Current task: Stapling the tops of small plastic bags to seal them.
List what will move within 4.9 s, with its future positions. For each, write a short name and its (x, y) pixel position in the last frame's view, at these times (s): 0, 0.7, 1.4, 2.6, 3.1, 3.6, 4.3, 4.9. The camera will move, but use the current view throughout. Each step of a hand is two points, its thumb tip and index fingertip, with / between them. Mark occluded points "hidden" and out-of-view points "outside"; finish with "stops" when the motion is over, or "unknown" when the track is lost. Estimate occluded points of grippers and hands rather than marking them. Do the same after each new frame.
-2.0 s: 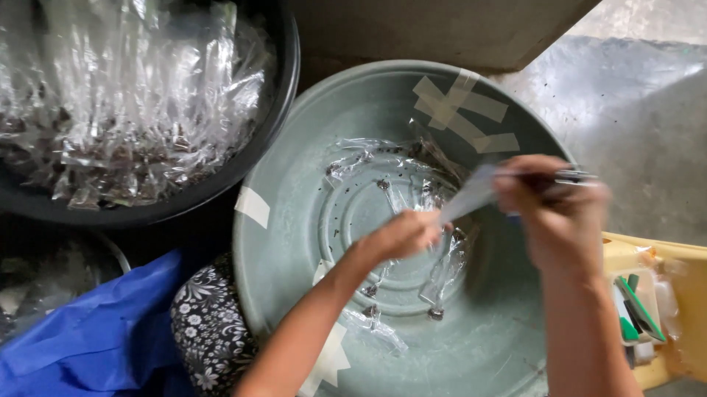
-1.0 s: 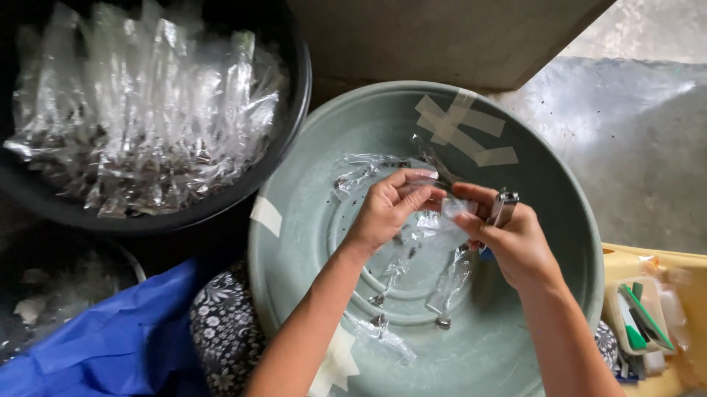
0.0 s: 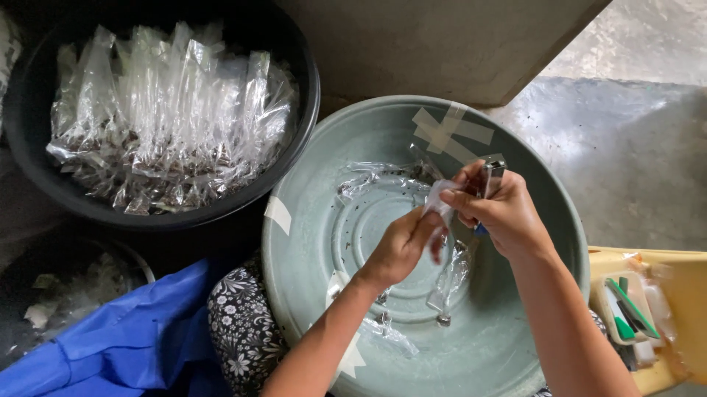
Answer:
small metal stapler with blue end: (489, 182) (467, 175) (469, 217) (495, 238) (460, 236) (467, 220) (599, 202) (608, 210)
bunch of small clear plastic bags: (439, 206) (430, 230) (203, 128) hidden hidden hidden hidden hidden
bunch of small clear plastic bags: hidden hidden hidden (456, 240) (430, 232) (424, 229) (500, 201) (525, 214)
left hand: (442, 214)/(449, 234) (426, 247)/(420, 265) (223, 135)/(209, 103) (372, 203)/(379, 195) (425, 231)/(425, 212) (429, 232)/(432, 234) (388, 245)/(412, 233) (426, 195)/(422, 192)
right hand: (444, 196)/(456, 189) (452, 154)/(446, 195) (470, 225)/(471, 213) (464, 235)/(459, 226) (426, 235)/(431, 248) (430, 225)/(435, 216) (551, 196)/(560, 186) (565, 208)/(576, 200)

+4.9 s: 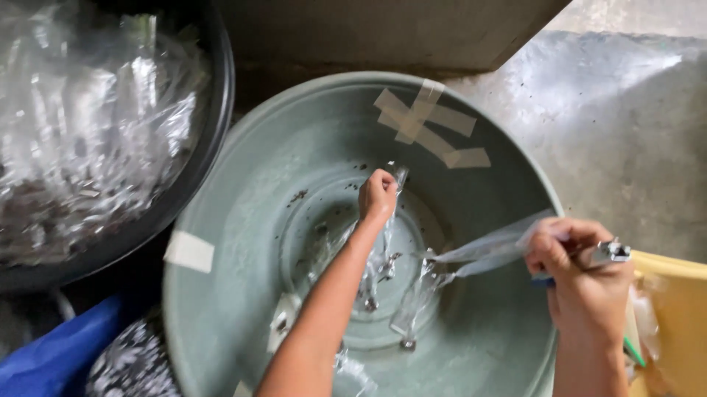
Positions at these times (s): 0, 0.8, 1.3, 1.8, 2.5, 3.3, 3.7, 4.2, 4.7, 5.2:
small metal stapler with blue end: (597, 257) (522, 241) (507, 247) (544, 246) (432, 254) (403, 269) (431, 239) (403, 212) (501, 200) (436, 265)
bunch of small clear plastic bags: (492, 247) (446, 247) (426, 252) (440, 234) (370, 259) (333, 289) (356, 255) (365, 263) (213, 244) (33, 115)
left hand: (392, 186)/(387, 182) (440, 224)/(438, 206) (413, 280)/(414, 278) (338, 244)/(327, 245) (350, 259)/(354, 241) (318, 297)/(323, 220) (344, 280)/(354, 311) (356, 292)/(357, 302) (210, 272)/(226, 258) (55, 118)/outside
right hand: (542, 245)/(557, 237) (466, 247)/(476, 201) (452, 243)/(464, 234) (490, 235)/(507, 220) (391, 268)/(398, 259) (347, 288)/(351, 270) (376, 229)/(388, 211) (387, 186)/(374, 236) (519, 164)/(494, 184) (445, 273)/(444, 264)

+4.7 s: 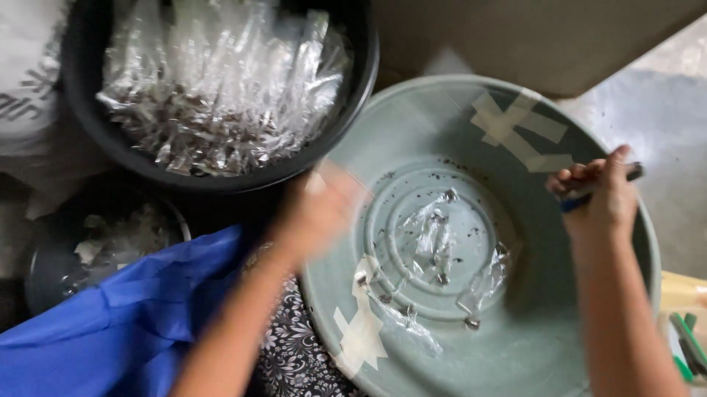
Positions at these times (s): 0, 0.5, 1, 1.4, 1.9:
small metal stapler with blue end: (602, 184) (507, 255) (494, 232) (557, 200) (572, 221)
bunch of small clear plastic bags: (351, 182) (214, 73) hidden hidden hidden
small clear plastic bag with dark bits: (484, 286) (484, 286) (465, 263) (510, 200) (504, 232)
small clear plastic bag with dark bits: (431, 226) (431, 226) (431, 226) (438, 173) (459, 144)
left hand: (349, 203)/(357, 197) (226, 78)/(191, 45) (415, 247)/(404, 217) (440, 186)/(452, 173) (442, 168)/(434, 169)
right hand: (626, 151)/(597, 169) (516, 263)/(515, 256) (490, 234)/(498, 231) (523, 189)/(526, 185) (526, 213)/(524, 207)

